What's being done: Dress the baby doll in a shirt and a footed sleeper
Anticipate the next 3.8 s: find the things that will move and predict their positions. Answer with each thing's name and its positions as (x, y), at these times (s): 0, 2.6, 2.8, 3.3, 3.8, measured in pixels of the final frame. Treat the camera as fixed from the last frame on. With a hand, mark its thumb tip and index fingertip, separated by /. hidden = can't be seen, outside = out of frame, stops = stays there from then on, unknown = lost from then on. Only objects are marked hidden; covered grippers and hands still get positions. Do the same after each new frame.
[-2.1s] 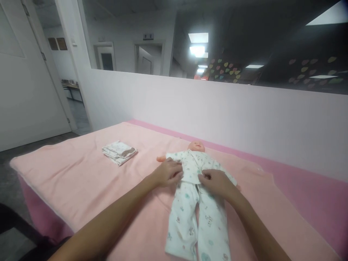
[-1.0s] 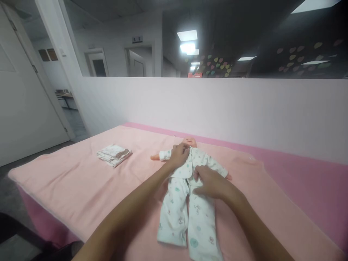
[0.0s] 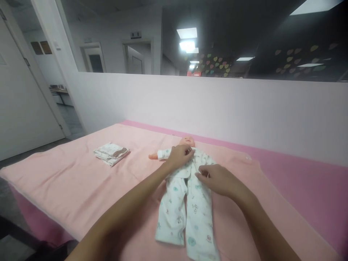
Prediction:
left hand: (195, 150)/(190, 156) (189, 172)/(190, 167) (189, 173)/(190, 167) (190, 173)/(190, 167) (173, 193)/(176, 181)

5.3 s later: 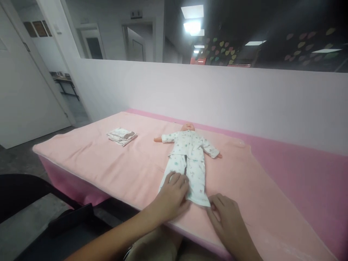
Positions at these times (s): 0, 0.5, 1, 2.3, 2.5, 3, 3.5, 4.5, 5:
left hand: (189, 201)/(190, 193) (181, 208)/(185, 204) (187, 142)/(185, 143) (191, 143)/(191, 143) (191, 143)/(190, 144) (191, 142)/(190, 144) stops
right hand: (210, 207)/(211, 210) (208, 215)/(212, 221) (186, 155)/(192, 152) (196, 141)/(198, 143) (198, 139)/(199, 140) (195, 141)/(193, 144) (192, 143)/(192, 144) stops

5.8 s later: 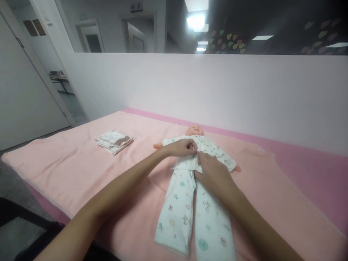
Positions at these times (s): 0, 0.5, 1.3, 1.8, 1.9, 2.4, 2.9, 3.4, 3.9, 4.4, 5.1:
left hand: (197, 154)/(196, 151) (195, 151)/(195, 150) (197, 143)/(195, 145) (199, 141)/(194, 145) (200, 141)/(195, 145) (201, 142)/(196, 145) (200, 143)/(198, 147) (200, 142)/(198, 147) (200, 141)/(195, 145) (199, 142)/(196, 143) (193, 137)/(195, 136)
right hand: (201, 169)/(200, 166) (203, 174)/(198, 171) (203, 144)/(202, 144) (201, 144)/(201, 142) (201, 144)/(202, 142) (201, 145)/(201, 144) (200, 145)/(201, 144) (200, 145)/(202, 145) (202, 145)/(202, 145) (200, 144)/(202, 143) (199, 136)/(198, 135)

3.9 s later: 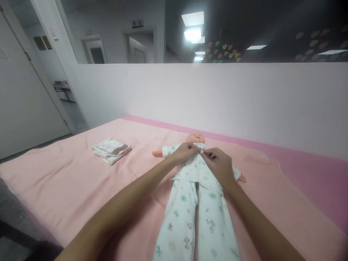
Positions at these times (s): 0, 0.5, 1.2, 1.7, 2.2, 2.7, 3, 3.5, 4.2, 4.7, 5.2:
left hand: (202, 149)/(197, 154) (200, 150)/(197, 151) (194, 145)/(196, 143) (195, 144)/(195, 143) (196, 143)/(198, 143) (196, 144)/(198, 144) (198, 144)/(196, 144) (200, 144)/(198, 146) (198, 144)/(194, 146) (200, 143)/(197, 143) (199, 146)/(197, 146)
right hand: (203, 154)/(204, 154) (202, 152)/(203, 151) (200, 144)/(199, 142) (199, 144)/(200, 144) (199, 144)/(199, 145) (198, 146)/(198, 147) (199, 146)/(198, 148) (199, 146)/(198, 147) (199, 146)/(199, 145) stops

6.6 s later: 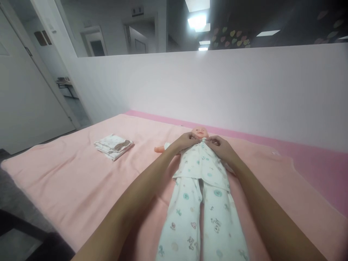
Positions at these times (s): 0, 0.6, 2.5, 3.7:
left hand: (203, 142)/(198, 141) (203, 141)/(199, 140) (168, 157)/(164, 144) (165, 152)/(164, 146)
right hand: (205, 142)/(207, 141) (204, 142)/(205, 142) (240, 172)/(246, 160) (253, 173)/(254, 175)

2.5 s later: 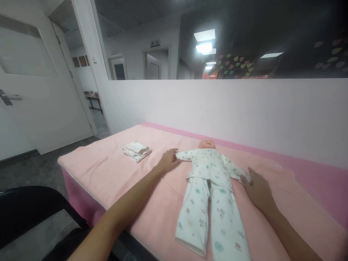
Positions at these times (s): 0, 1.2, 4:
left hand: (182, 160)/(179, 150) (180, 156)/(178, 152) (177, 151)/(176, 152)
right hand: (244, 177)/(249, 168) (255, 179)/(257, 182) (257, 176)/(252, 172)

